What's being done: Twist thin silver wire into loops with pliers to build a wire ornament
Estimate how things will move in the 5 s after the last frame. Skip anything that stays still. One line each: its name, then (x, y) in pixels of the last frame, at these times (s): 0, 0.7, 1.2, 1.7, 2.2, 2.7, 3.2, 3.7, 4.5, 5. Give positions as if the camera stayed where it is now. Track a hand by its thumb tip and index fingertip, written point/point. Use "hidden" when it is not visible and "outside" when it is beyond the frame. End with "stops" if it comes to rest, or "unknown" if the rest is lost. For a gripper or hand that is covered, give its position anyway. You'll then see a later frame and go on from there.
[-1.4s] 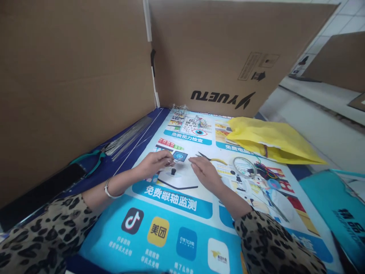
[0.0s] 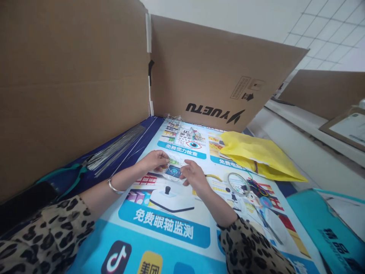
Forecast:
small flat metal ruler: hidden hidden hidden hidden hidden hidden (237, 219) (218, 203) (217, 209) (216, 209)
left hand: (171, 161)/(169, 160) (173, 172)/(176, 160) (170, 170)/(175, 158) (166, 155)/(168, 153) (161, 145)/(164, 143) (162, 151)/(164, 148) (167, 197)/(168, 196) (167, 216)/(167, 218) (150, 203)/(151, 203) (98, 187)/(99, 189)
right hand: (180, 168)/(184, 161) (182, 172)/(181, 168) (198, 165)/(195, 162) (267, 236)/(271, 231) (270, 229)/(262, 217) (265, 228)/(261, 221) (235, 227)/(232, 224) (211, 213)/(210, 208) (209, 215)/(208, 212) (209, 216)/(208, 211)

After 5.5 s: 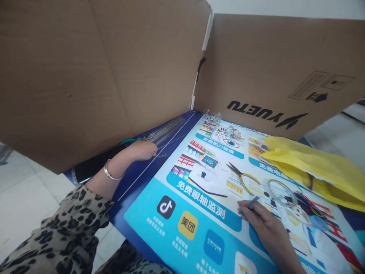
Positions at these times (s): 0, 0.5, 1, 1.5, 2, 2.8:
small flat metal ruler: (252, 202) (253, 202) (247, 198) (241, 195) (235, 192) hidden
thin silver wire strand: hidden (181, 161) (199, 170) (218, 180) (237, 191) hidden
right hand: (244, 209)/(241, 205) (244, 206)/(239, 205) (226, 201)/(221, 201) (223, 200)/(216, 196) (248, 196)/(241, 194) (251, 206)/(247, 201)

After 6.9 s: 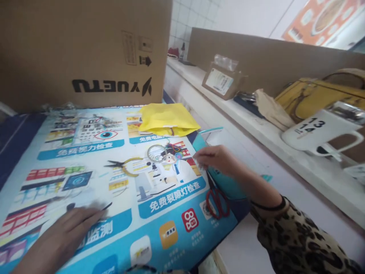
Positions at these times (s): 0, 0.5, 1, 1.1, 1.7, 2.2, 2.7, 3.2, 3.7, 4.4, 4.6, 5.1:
yellow-handled pliers: (125, 165) (125, 165) (125, 165) (124, 165) (130, 168) (141, 158) (155, 160) (160, 160) (161, 167) (137, 194) (136, 197) (136, 197)
thin silver wire strand: hidden hidden hidden hidden (95, 201) (102, 202) (113, 197) stops
right hand: (198, 158)/(194, 158) (152, 184)/(146, 179) (138, 169)/(135, 167) (129, 170)/(127, 162) (129, 171)/(134, 166) (137, 154)/(139, 158) (153, 156)/(150, 158) (158, 162)/(156, 164) (160, 166)/(154, 157) (126, 201)/(128, 204) (124, 205)/(127, 208) (123, 207)/(126, 210)

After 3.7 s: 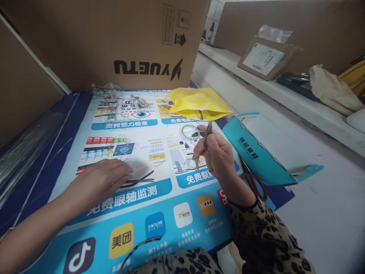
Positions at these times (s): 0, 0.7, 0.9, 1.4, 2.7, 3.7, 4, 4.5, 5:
yellow-handled pliers: (206, 139) (176, 166) (176, 168) (176, 168) (127, 115) (131, 127) (130, 127) (132, 126) (133, 120)
thin silver wire strand: (154, 166) (156, 164) (154, 167) (154, 166) (120, 124) (126, 133) (126, 133) (126, 133) (123, 130)
left hand: (130, 177)/(132, 174) (144, 163)/(143, 167) (138, 176)/(135, 179) (141, 177)/(138, 181) (116, 129)/(116, 130) (119, 136)/(121, 137) (119, 138)/(122, 138) (117, 136)/(121, 137) (115, 130)/(121, 132)
right hand: (209, 135)/(199, 129) (169, 170)/(169, 173) (167, 173)/(168, 176) (167, 174)/(168, 178) (125, 129)/(126, 129) (132, 133)/(131, 134) (133, 133)/(132, 135) (132, 134)/(131, 135) (128, 133)/(128, 131)

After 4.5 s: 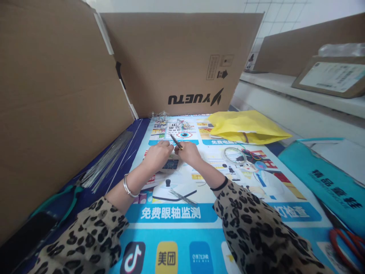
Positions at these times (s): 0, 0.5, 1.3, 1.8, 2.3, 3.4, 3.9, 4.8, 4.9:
yellow-handled pliers: (178, 144) (180, 139) (183, 136) (183, 136) (182, 136) (181, 137) (179, 147) (178, 150) (179, 151)
left hand: (167, 151)/(170, 153) (167, 146)/(170, 148) (172, 143)/(170, 143) (172, 144)/(169, 145) (168, 147)/(170, 147) (168, 142)/(167, 145) (165, 139)/(163, 142) (169, 143)/(165, 146) (168, 142)/(164, 145)
right hand: (178, 151)/(176, 151) (176, 149)/(176, 148) (173, 145)/(176, 143) (173, 145)/(176, 143) (174, 146)/(176, 145) (175, 143)/(176, 145) (180, 148)/(181, 147) stops

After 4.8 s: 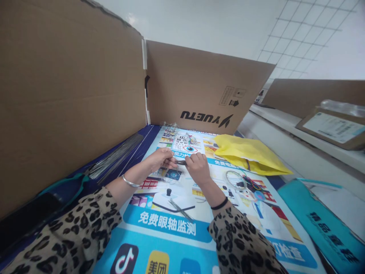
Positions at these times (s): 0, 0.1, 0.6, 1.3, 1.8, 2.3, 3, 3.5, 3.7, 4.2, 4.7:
yellow-handled pliers: (184, 163) (184, 163) (186, 163) (184, 165) (178, 175) (184, 176) (178, 174) (174, 179) (174, 178) (175, 177) (179, 172)
thin silver wire strand: (176, 161) (176, 162) (179, 162) (176, 166) (169, 176) (172, 177) (170, 175) (166, 178) (166, 178) (166, 175) (169, 171)
left hand: (177, 154)/(173, 155) (177, 153)/(173, 155) (174, 144)/(176, 155) (178, 158)/(175, 162) (171, 173)/(167, 178) (171, 174)/(167, 181) (170, 168)/(167, 172) (170, 170)/(167, 174) (169, 169)/(166, 174) (168, 168)/(168, 171) (169, 166)/(169, 170)
right hand: (187, 161)/(186, 161) (187, 161)/(187, 161) (190, 160)/(189, 159) (184, 163)/(187, 161) (181, 171)/(182, 170) (182, 172)/(183, 171) (180, 172)/(183, 170) (178, 173)/(178, 173) (178, 173)/(178, 173) (178, 172)/(179, 173) (182, 168)/(185, 170)

